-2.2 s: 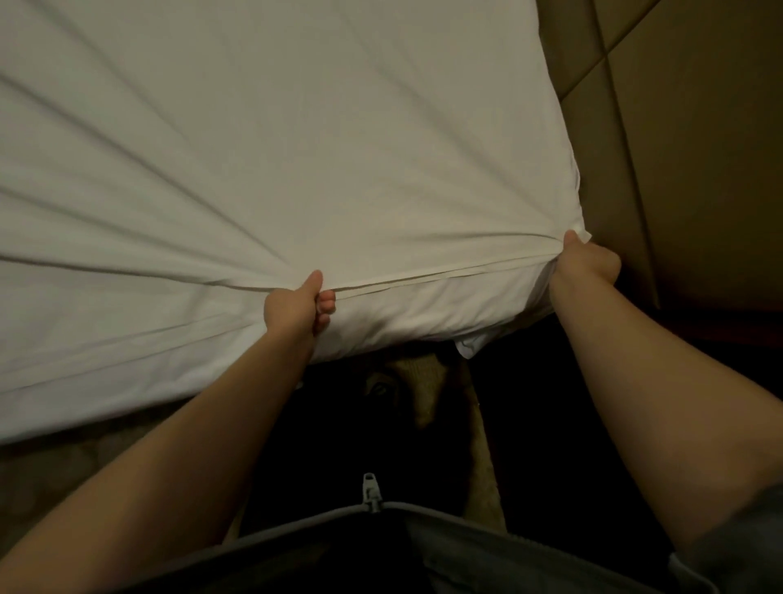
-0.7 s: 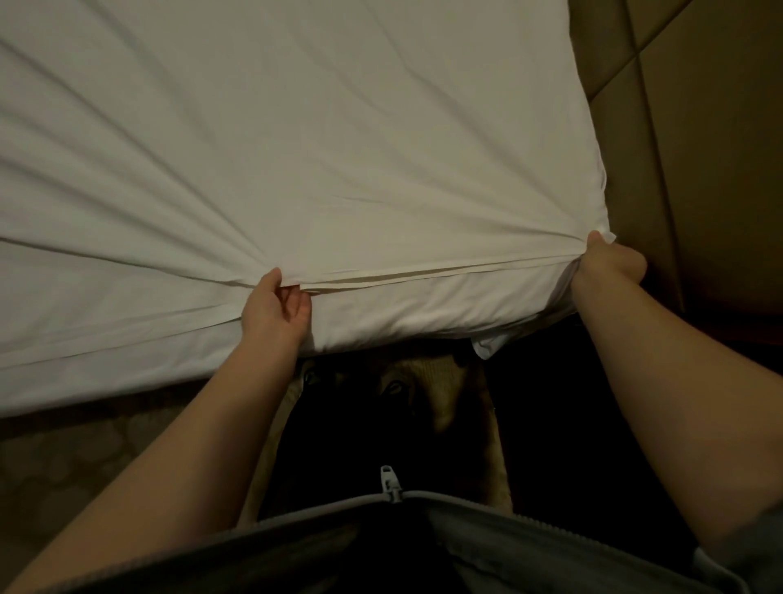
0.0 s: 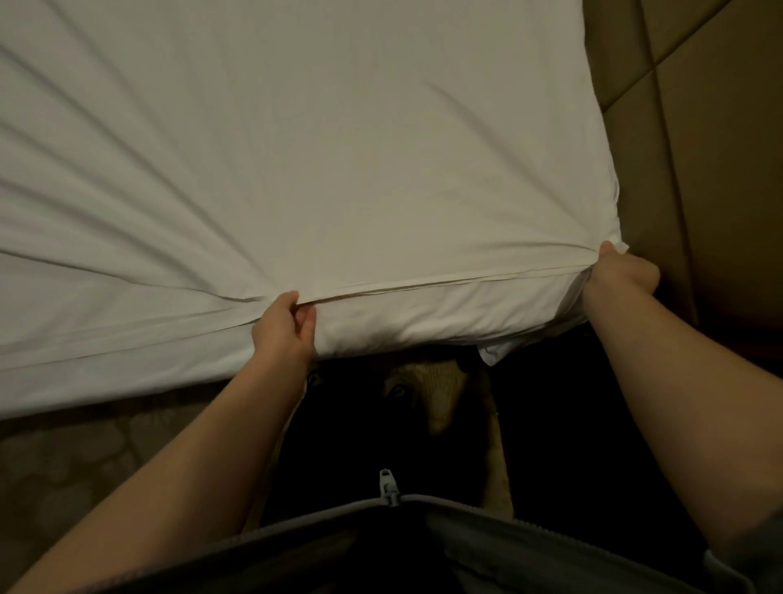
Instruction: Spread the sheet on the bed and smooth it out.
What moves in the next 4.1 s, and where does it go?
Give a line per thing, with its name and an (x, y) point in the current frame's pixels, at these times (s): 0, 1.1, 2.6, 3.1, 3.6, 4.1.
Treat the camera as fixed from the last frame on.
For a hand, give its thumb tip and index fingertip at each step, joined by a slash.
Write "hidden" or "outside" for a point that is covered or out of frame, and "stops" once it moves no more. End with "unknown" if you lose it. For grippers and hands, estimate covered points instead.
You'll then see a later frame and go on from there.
white bed sheet: (343, 147) (334, 154) (237, 142) (218, 141) (203, 151) (190, 159)
left hand: (301, 292)/(301, 294) (299, 273)/(304, 275) (308, 283)/(325, 301) (253, 269)/(281, 276) (219, 287)/(224, 286) (232, 306)/(228, 308)
right hand: (606, 240)/(609, 257) (600, 239)/(608, 258) (312, 284)/(303, 299) (329, 293)/(324, 302) (330, 292)/(330, 303) (340, 293)/(336, 304)

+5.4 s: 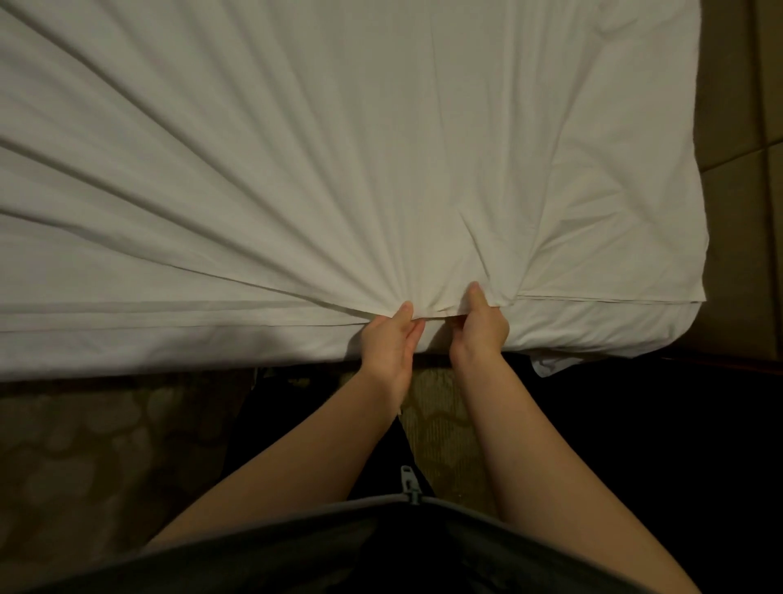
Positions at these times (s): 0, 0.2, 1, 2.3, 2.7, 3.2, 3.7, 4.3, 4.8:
white bed sheet: (391, 153) (392, 153) (375, 136) (281, 126) (246, 116) (251, 124) (215, 129) (157, 117) (107, 137)
left hand: (415, 306)/(414, 303) (406, 287)/(413, 286) (307, 262)/(308, 257) (220, 223)/(246, 226) (122, 239)/(133, 238) (118, 270)/(127, 270) (65, 238)/(92, 228) (70, 270)/(85, 270) (15, 226)/(60, 235)
right hand: (466, 282)/(467, 282) (466, 291)/(466, 290) (473, 289)/(475, 296) (334, 299)/(327, 304) (313, 296)/(308, 304) (226, 282)/(222, 288) (246, 301)/(231, 313) (198, 293)/(187, 301) (122, 299)/(87, 310)

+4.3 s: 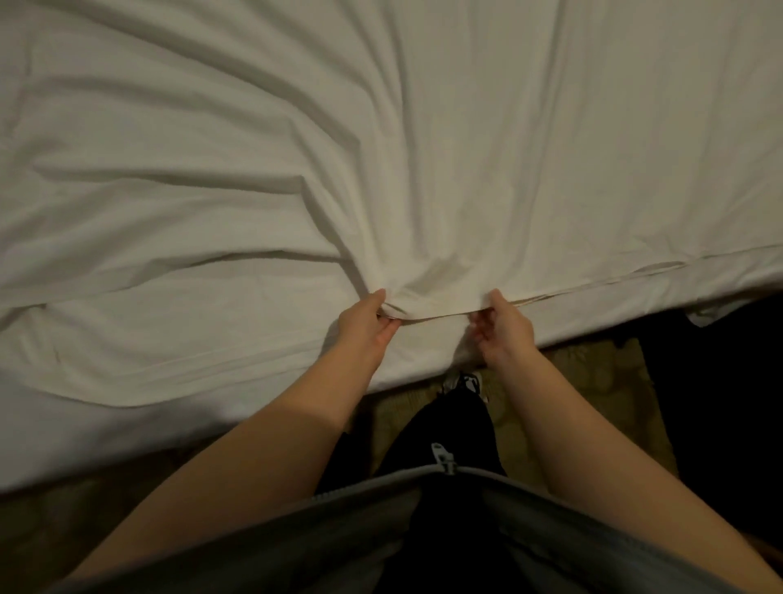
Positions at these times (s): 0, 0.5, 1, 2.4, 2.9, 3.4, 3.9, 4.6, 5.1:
white bed sheet: (459, 153) (447, 174) (435, 162) (402, 186) (396, 185) (344, 186) (312, 160) (231, 196) (204, 200)
left hand: (390, 295)/(391, 294) (375, 262)/(395, 265) (332, 287)/(340, 291) (273, 314)/(273, 320) (254, 326)/(248, 318) (253, 327)/(254, 321) (166, 275)/(177, 273) (109, 349)/(110, 340) (26, 308)/(52, 297)
right hand: (483, 294)/(481, 302) (435, 310)/(424, 322) (429, 308)/(428, 322) (438, 309)/(436, 329) (399, 310)/(398, 317) (277, 325)/(278, 334) (283, 326)/(285, 337) (165, 328)/(167, 330) (167, 350)/(167, 358)

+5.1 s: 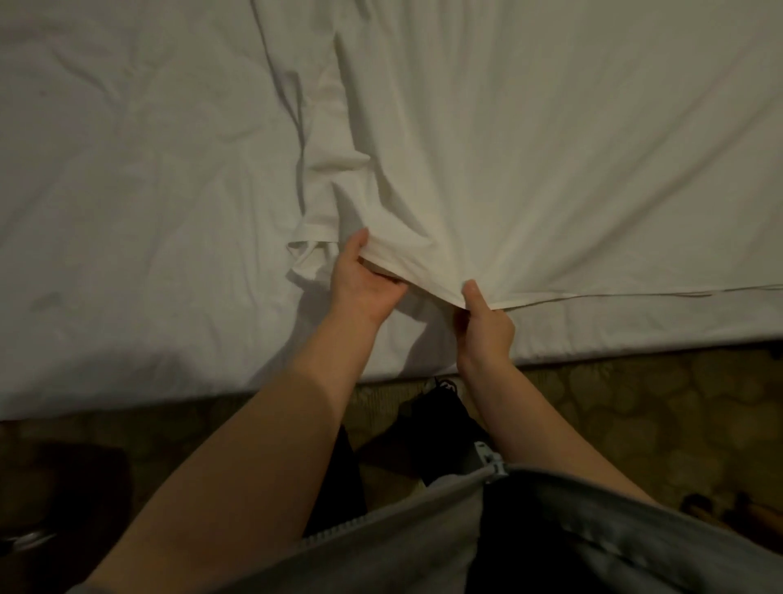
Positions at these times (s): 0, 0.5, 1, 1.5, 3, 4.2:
white bed sheet: (544, 147) (502, 148) (462, 149) (431, 136) (455, 45) outside
left hand: (378, 230)/(395, 223) (287, 270)/(280, 260) (263, 260)/(275, 261) (207, 298)/(225, 297) (210, 171)/(219, 171) (226, 24)/(226, 31)
right hand: (461, 285)/(460, 293) (417, 274)/(412, 281) (339, 287)/(330, 297) (338, 296)/(326, 311) (316, 153)/(319, 145) (294, 64)/(298, 60)

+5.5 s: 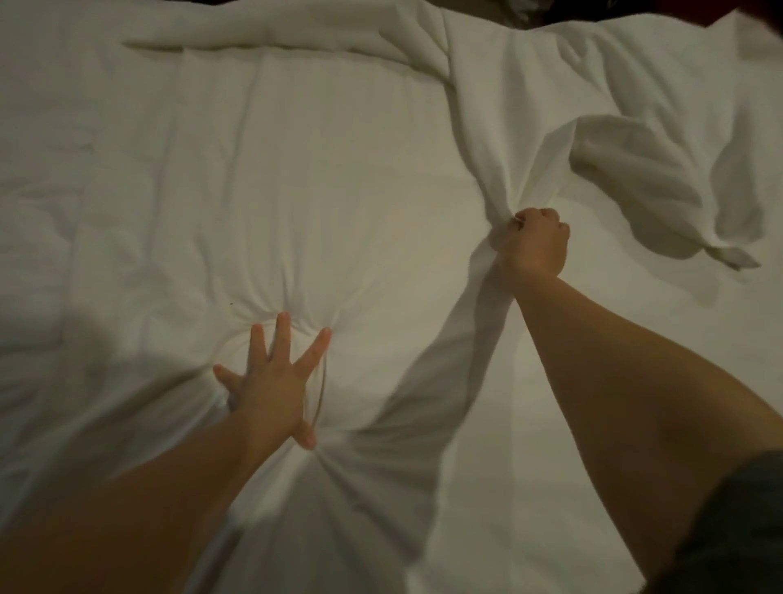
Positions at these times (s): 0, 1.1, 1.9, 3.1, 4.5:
white bed sheet: (477, 282) (494, 542) outside outside outside
left hand: (323, 439)/(325, 323) (216, 538)/outside outside outside outside
right hand: (524, 223)/(522, 218) outside outside outside outside

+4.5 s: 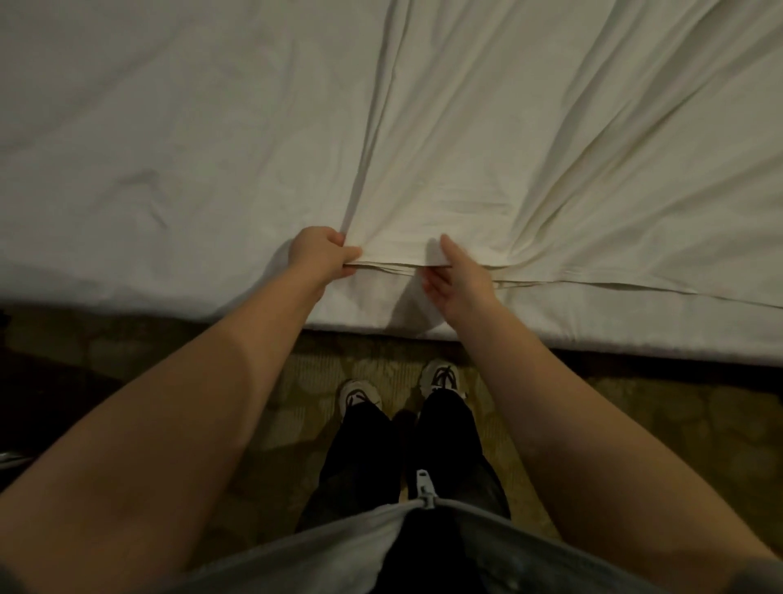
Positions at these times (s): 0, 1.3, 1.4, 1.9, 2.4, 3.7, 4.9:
white bed sheet: (575, 141) (571, 88) (568, 82) (561, 75) (543, 73) outside outside
left hand: (359, 252)/(347, 248) (396, 128)/(394, 136) (392, 130)/(384, 135) (384, 138)/(386, 140) (391, 48)/(391, 45) outside outside
right hand: (436, 243)/(437, 255) (401, 174)/(400, 175) (398, 141)/(396, 143) (354, 148)/(391, 158) (372, 146)/(374, 163) (412, 33)/(407, 44) outside

